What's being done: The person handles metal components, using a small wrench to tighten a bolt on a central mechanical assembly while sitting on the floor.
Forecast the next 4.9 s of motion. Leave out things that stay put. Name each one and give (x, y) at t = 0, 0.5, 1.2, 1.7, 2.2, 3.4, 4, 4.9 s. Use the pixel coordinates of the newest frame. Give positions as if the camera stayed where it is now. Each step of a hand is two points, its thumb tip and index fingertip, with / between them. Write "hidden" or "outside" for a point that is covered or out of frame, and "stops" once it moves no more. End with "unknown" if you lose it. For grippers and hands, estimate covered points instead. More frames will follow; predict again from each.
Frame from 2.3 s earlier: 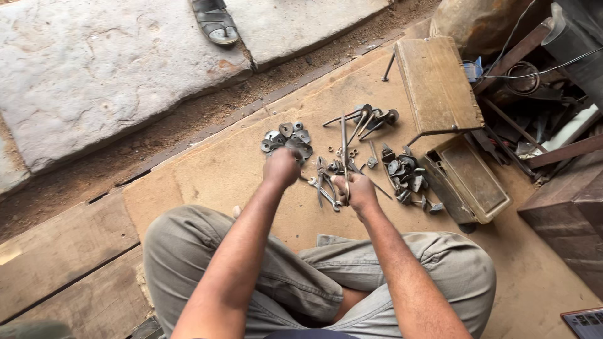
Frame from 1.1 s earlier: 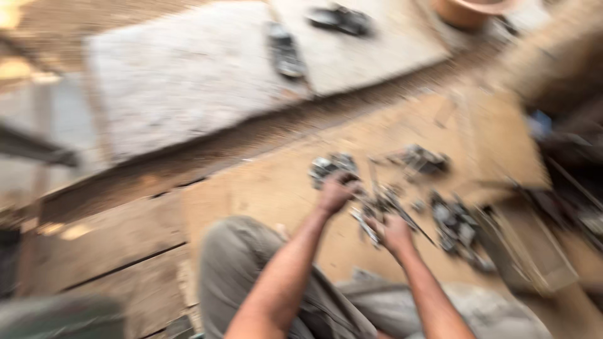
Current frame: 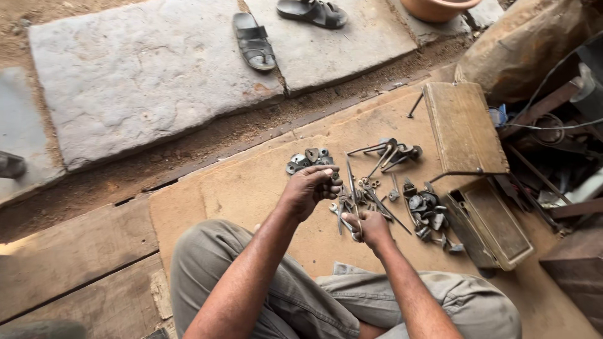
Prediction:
large scissors with brass handles: (354, 198) (354, 198) (351, 196) (350, 195) (350, 194) (350, 195) (345, 185) (348, 184)
small dark washer piece: (334, 176) (336, 177) (339, 178) (339, 177) (341, 180) (338, 180) (332, 173) (326, 161)
left hand: (329, 171)/(336, 169) (329, 167)/(338, 171) (335, 178)/(339, 161) (335, 178)/(337, 169) (338, 180)/(339, 172) (334, 174)/(339, 175) (329, 174)/(331, 169) (319, 164)/(322, 156)

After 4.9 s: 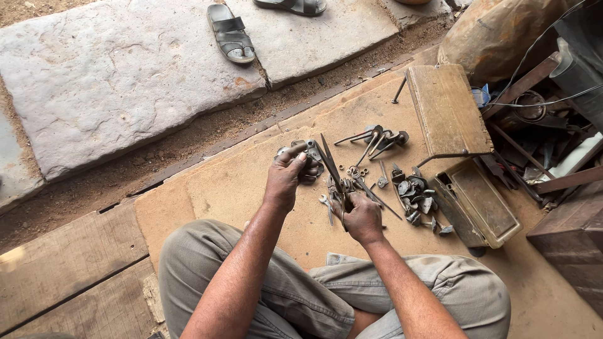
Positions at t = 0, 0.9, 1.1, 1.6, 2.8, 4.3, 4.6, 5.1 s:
large scissors with brass handles: (334, 174) (333, 175) (336, 175) (342, 175) (331, 184) stops
small dark washer piece: (310, 153) (309, 156) (312, 155) (315, 160) (316, 172) stops
left hand: (303, 157)/(306, 148) (305, 161)/(307, 151) (307, 158)/(309, 155) (311, 160)/(317, 155) (318, 166)/(320, 170) (321, 172)/(322, 175) (320, 173)/(322, 174) (316, 170)/(318, 173)
right hand: (329, 204)/(346, 212) (333, 203)/(350, 210) (332, 202)/(348, 210) (328, 203)/(345, 206) (316, 214)/(337, 207) stops

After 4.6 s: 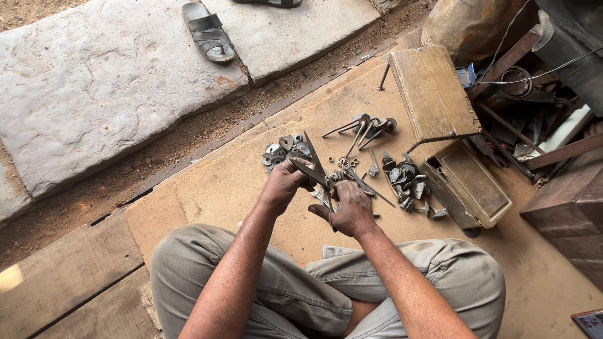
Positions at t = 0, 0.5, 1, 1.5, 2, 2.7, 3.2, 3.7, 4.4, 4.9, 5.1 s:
large scissors with brass handles: (323, 179) (319, 177) (321, 176) (328, 178) (390, 175) (455, 148) (480, 143) (484, 146) (468, 154) (393, 190) (375, 192)
bolt with dark washer: hidden hidden hidden hidden hidden hidden (409, 185) (414, 187) (394, 183) (319, 155) (301, 155)
left hand: (310, 168)/(312, 168) (306, 165)/(308, 168) (299, 160)/(302, 162) (303, 163)/(306, 160) (321, 178)/(319, 184) (367, 190)/(362, 187) (404, 188)/(410, 186) (414, 194)/(419, 186) (389, 177)/(389, 180) (308, 159)/(313, 158) (292, 155)/(293, 157)
right hand: (309, 211)/(334, 200) (311, 207)/(334, 203) (311, 206)/(332, 205) (317, 203)/(336, 204) (374, 191)/(395, 203) (430, 187)/(444, 193) (436, 181)/(448, 187) (440, 180)/(450, 187) (426, 184)/(438, 190) (390, 213)/(415, 209) (391, 214)/(407, 211)

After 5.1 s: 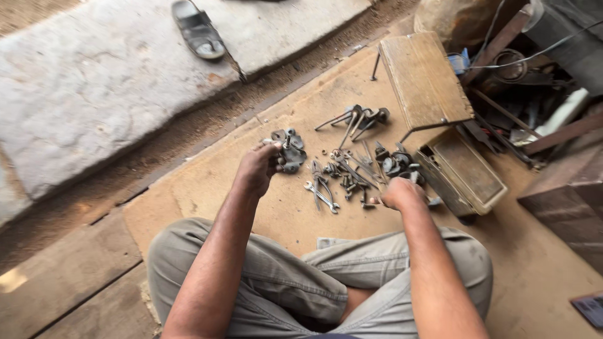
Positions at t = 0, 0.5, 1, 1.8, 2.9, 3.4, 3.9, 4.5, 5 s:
small silver wrench: (321, 196) (321, 196) (313, 190) (321, 196) (311, 162) (305, 154) (303, 163) (314, 165) (339, 176)
bolt with dark washer: (286, 144) (290, 145) (291, 147) (291, 144) (298, 157) (298, 156) (299, 156) (303, 161) (310, 177)
left hand: (278, 144)/(278, 146) (283, 145)/(283, 147) (282, 145)/(283, 145) (283, 134)/(286, 138) (292, 146)/(291, 152) (291, 148)/(289, 154) (293, 148)/(289, 151) (297, 157)/(295, 163) (308, 173)/(305, 175)
right hand: (377, 201)/(393, 197) (387, 195)/(389, 192) (319, 194)/(318, 190) (328, 205)/(334, 198) (307, 165)/(311, 165) (309, 170)/(312, 168) (308, 176)/(310, 178) (315, 178)/(323, 184) (341, 187)/(342, 189)

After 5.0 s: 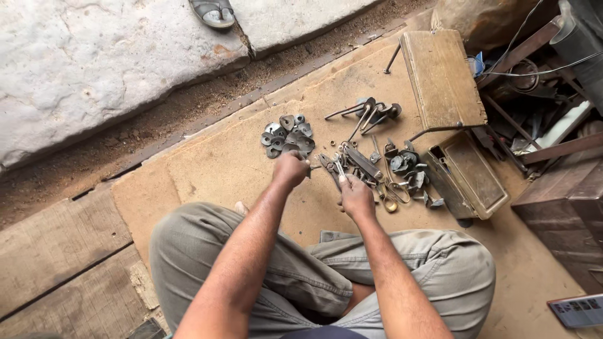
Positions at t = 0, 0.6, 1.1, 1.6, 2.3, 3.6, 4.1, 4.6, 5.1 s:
small silver wrench: (340, 169) (332, 168) (336, 167) (341, 165) (340, 155) (340, 163) (341, 157) (339, 156) (338, 175)
bolt with dark washer: (311, 168) (318, 167) (320, 167) stops
left hand: (309, 163)/(305, 164) (319, 165)/(317, 166) (317, 168)/(316, 170) (322, 166)/(320, 169) (324, 166)/(321, 169) (324, 172)/(320, 172) stops
right hand: (343, 181)/(342, 183) (336, 180)/(339, 173) (338, 179)/(341, 179) (345, 175)/(347, 174) (346, 174)/(348, 171) (343, 176)/(346, 173) (345, 178)/(347, 174) (344, 176)/(347, 175) (347, 187)/(350, 193)

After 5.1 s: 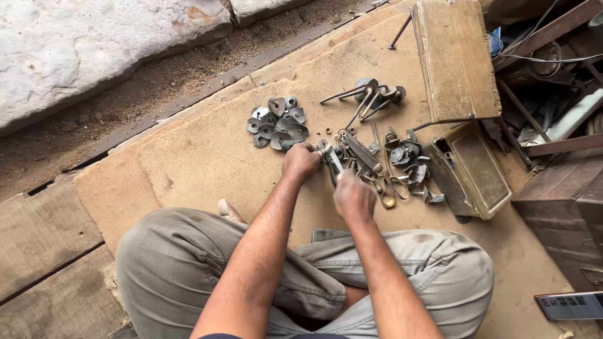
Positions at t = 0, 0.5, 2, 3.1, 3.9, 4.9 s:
small silver wrench: (335, 161) (334, 161) (339, 150) (337, 148) (351, 135) (330, 159)
right hand: (343, 176)/(346, 183) (339, 175)/(342, 175) (340, 167)/(346, 170) (339, 170)/(345, 164) (349, 162)/(351, 163) (332, 172)/(338, 178)

